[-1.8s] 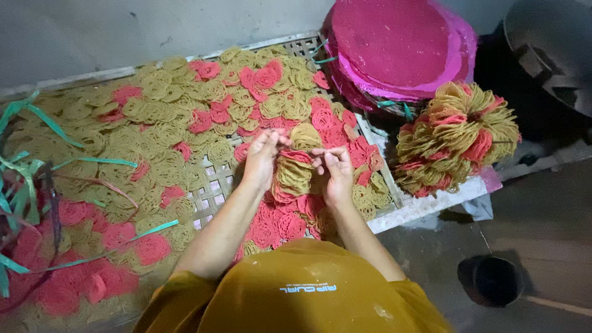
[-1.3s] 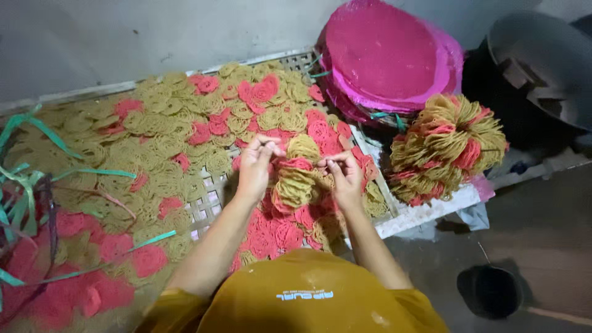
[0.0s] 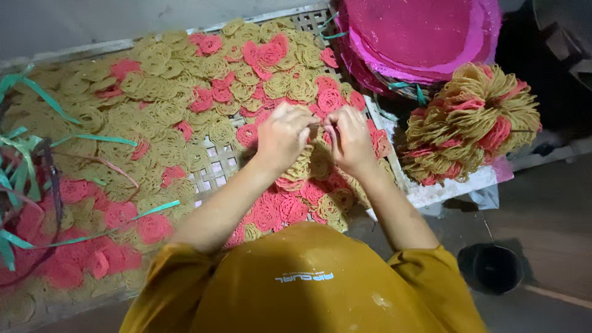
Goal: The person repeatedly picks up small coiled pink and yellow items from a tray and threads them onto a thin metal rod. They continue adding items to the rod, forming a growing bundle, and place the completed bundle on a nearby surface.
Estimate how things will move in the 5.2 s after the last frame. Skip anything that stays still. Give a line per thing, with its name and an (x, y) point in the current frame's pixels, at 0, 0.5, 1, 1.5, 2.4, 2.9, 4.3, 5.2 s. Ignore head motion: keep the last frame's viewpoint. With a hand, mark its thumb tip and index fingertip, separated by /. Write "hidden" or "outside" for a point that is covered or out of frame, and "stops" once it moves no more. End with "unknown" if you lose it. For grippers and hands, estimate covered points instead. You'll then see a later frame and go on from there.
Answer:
ring bundle of yellow and pink coils: (302, 159) (293, 159) (296, 159) (298, 149) (293, 149) (297, 152) (351, 157) (359, 190)
left hand: (306, 133)/(315, 124) (297, 136)/(305, 130) (301, 125)/(308, 120) (275, 121)/(275, 117) (270, 121)/(288, 116) (261, 128)/(298, 131) (328, 106)/(335, 109) (324, 147)/(344, 161)
right hand: (327, 127)/(330, 125) (319, 137)/(321, 132) (303, 134)/(314, 128) (332, 137)/(336, 139) (311, 147)/(311, 145) (332, 144)/(352, 121) (416, 168)/(360, 150) (432, 183)/(388, 165)

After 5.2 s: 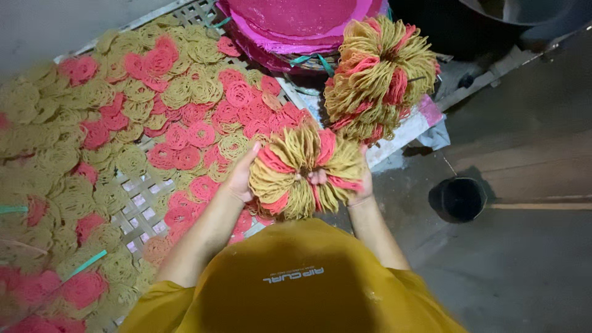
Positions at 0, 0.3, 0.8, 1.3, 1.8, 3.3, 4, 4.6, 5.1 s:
ring bundle of yellow and pink coils: (305, 173) (374, 180) (422, 109) (420, 110) hidden hidden hidden hidden hidden
long green plastic strip: (85, 265) (85, 265) (85, 265) (85, 265) (85, 265) hidden outside (99, 271) (149, 246)
left hand: (258, 141)/(285, 148) (242, 140)/(270, 143) (199, 136)/(219, 130) (165, 166)/(175, 156) (163, 208)/(154, 195) outside (36, 267)/(41, 257) (211, 255)/(193, 224) (244, 241)/(242, 213)
right hand: (370, 145)/(323, 141) (458, 186)/(398, 160) (405, 82)/(416, 66) (398, 119)/(420, 94) (249, 177)/(230, 172) (259, 175)/(274, 154) (212, 128)/(218, 105) (306, 94)/(311, 83) (313, 77)/(314, 72)

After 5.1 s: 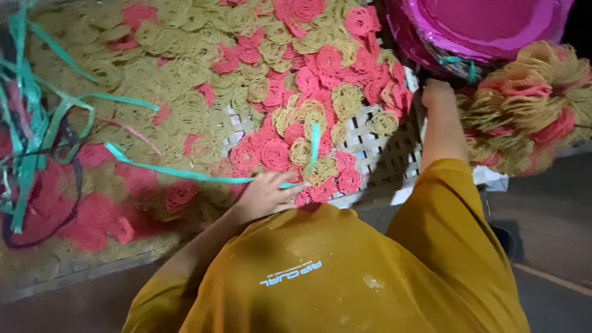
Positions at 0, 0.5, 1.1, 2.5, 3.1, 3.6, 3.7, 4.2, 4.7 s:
tangled bunch of green plastic strips: (30, 130) (30, 130) (30, 130) outside outside (17, 99) (31, 98) (45, 104) (80, 135)
long green plastic strip: (213, 179) (229, 173) (189, 172) hidden hidden hidden hidden hidden hidden
left hand: (297, 208)/(308, 183) (308, 198)/(322, 176) (205, 161)/(203, 154) outside (9, 94)/(1, 81) (29, 107)/outside (45, 109)/outside (77, 126)/(26, 97) (112, 131)/(102, 115)
right hand: (423, 79)/(423, 74) (429, 84)/(433, 82) (425, 83)/(431, 81) outside (149, 110)/(119, 78) (92, 36)/(81, 7) (23, 30)/outside (156, 100)/(140, 70) (264, 131)/(257, 92)

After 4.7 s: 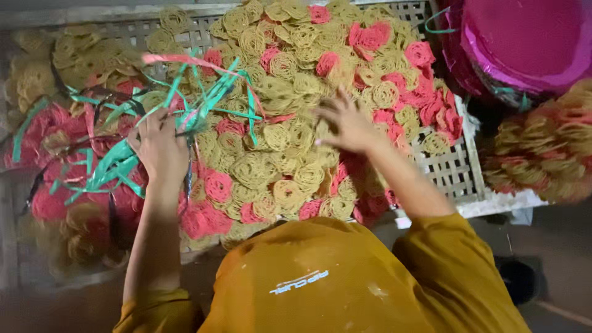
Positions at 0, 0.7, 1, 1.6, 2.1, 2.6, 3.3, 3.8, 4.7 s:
tangled bunch of green plastic strips: (153, 134) (163, 125) stops
thin dark threading strip: hidden (304, 125) (341, 148) (416, 171) (376, 157) (364, 163) (367, 153) (356, 154) (378, 155)
small bunch of yellow coils: hidden hidden hidden hidden (350, 158) (355, 158) (367, 181) (360, 178) (370, 184)
left hand: (180, 133)/(175, 117) (316, 133)/(323, 125) (335, 165)/(338, 147) (319, 143)/(331, 126) (339, 148)/(349, 145) (347, 165)/(355, 156) (344, 167)/(356, 144) (331, 147)/(338, 139) (367, 158)/(389, 144)
right hand: (315, 145)/(312, 109) (337, 143)/(330, 130) (344, 140)/(343, 142) outside (382, 161)/(384, 158) (366, 163)/(364, 165) (367, 153)/(364, 155) (363, 158)/(365, 157) (377, 163)/(371, 158)

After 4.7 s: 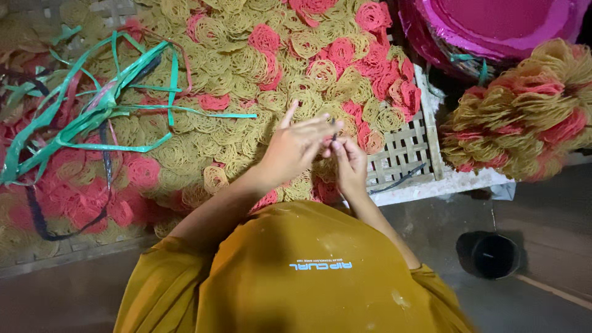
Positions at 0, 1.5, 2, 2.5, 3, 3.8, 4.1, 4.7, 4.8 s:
thin dark threading strip: (334, 134) (320, 134) (337, 128) (316, 123) (310, 122) (338, 136) (339, 131) (312, 132) (312, 132)
small bunch of yellow coils: (326, 165) (313, 156) (323, 162) (320, 158) (314, 159) (327, 167) (327, 161) (315, 165) (313, 165)
left hand: (316, 138)/(338, 122) (298, 133)/(313, 125) (310, 112)/(316, 87) (301, 110)/(287, 86) (297, 118)/(297, 97) (331, 150)/(345, 141) (307, 144)/(299, 117) (292, 126)/(292, 111) (297, 129)/(297, 115)
right hand: (333, 142)/(326, 137) (319, 137)/(314, 134) (333, 139)/(322, 137) (323, 131)/(321, 129) (318, 128)/(320, 128) (334, 148)/(333, 142) (339, 140)/(333, 130) (318, 137)/(319, 135) (316, 136)/(318, 135)

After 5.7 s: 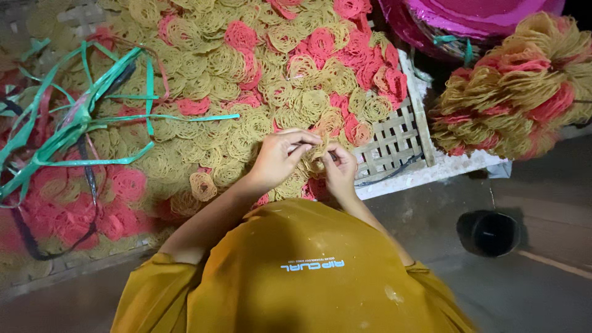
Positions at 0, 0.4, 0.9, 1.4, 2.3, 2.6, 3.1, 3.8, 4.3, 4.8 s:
thin dark threading strip: (324, 150) (334, 138) (309, 121) (300, 127) (333, 125) (319, 126) (307, 126) (308, 126) (334, 139) (323, 135)
left hand: (309, 146)/(319, 141) (327, 136)/(335, 127) (273, 96)/(283, 81) (289, 123)/(303, 114) (301, 127)/(291, 98) (287, 124)/(283, 108) (273, 106)/(275, 95) (285, 120)/(296, 106) (318, 136)/(326, 132) (307, 126)/(320, 119)
right hand: (321, 150)/(319, 148) (334, 142)/(327, 137) (312, 129)/(308, 124) (302, 129)/(302, 128) (335, 134)/(324, 124) (326, 132)/(324, 125) (315, 133)/(317, 128) (309, 128)/(312, 128) (324, 142)/(334, 125) (330, 142)/(333, 139)

